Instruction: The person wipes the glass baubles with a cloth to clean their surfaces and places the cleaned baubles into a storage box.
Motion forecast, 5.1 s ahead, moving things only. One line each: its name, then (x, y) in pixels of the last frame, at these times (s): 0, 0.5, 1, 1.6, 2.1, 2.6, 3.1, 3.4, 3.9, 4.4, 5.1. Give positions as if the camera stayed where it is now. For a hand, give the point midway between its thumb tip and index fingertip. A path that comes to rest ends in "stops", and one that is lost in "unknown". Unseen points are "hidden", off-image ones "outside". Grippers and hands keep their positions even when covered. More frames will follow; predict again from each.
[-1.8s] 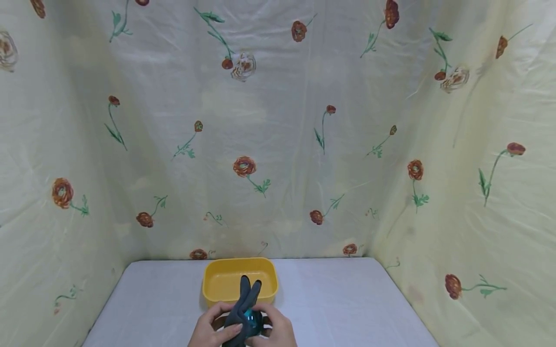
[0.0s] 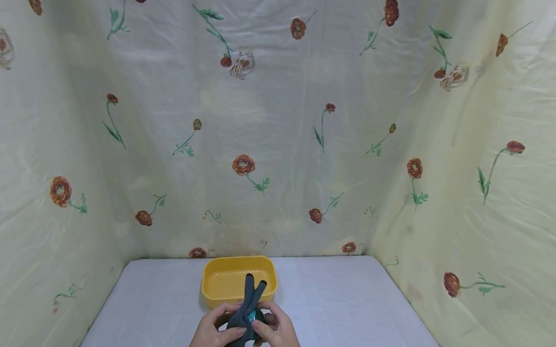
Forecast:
right hand: (265, 300) (263, 306) (260, 311) (263, 315) (259, 312) (256, 309) (262, 302) (265, 298) (267, 300) (267, 299) (263, 301)

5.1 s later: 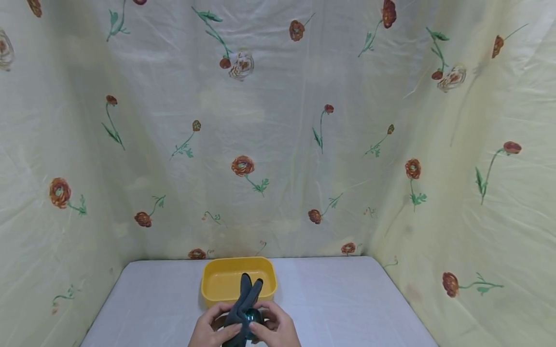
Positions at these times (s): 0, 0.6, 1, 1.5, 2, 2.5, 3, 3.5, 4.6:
right hand: (263, 302) (259, 310) (258, 311) (257, 311) (261, 308) (265, 303) (270, 300) (268, 303) (262, 315)

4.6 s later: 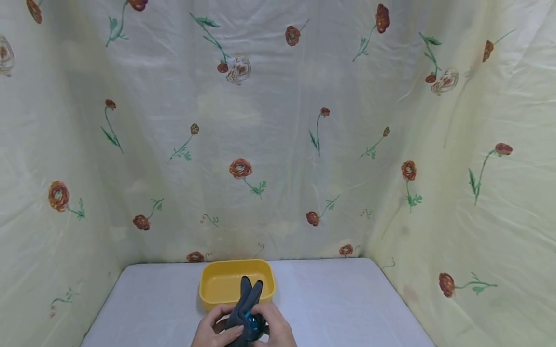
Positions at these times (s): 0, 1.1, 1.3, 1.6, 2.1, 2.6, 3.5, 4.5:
teal glass bauble: (255, 325) (256, 325) (255, 325) (254, 326) (252, 324) (253, 315) (259, 295) hidden
dark gray cloth: (241, 311) (243, 315) (243, 315) (240, 314) (237, 309) (229, 308) (213, 309) hidden
left hand: (257, 305) (259, 308) (258, 308) (256, 308) (251, 301) (241, 296) (227, 295) unknown
right hand: (260, 316) (261, 314) (262, 313) (262, 313) (262, 310) (264, 303) (268, 284) unknown

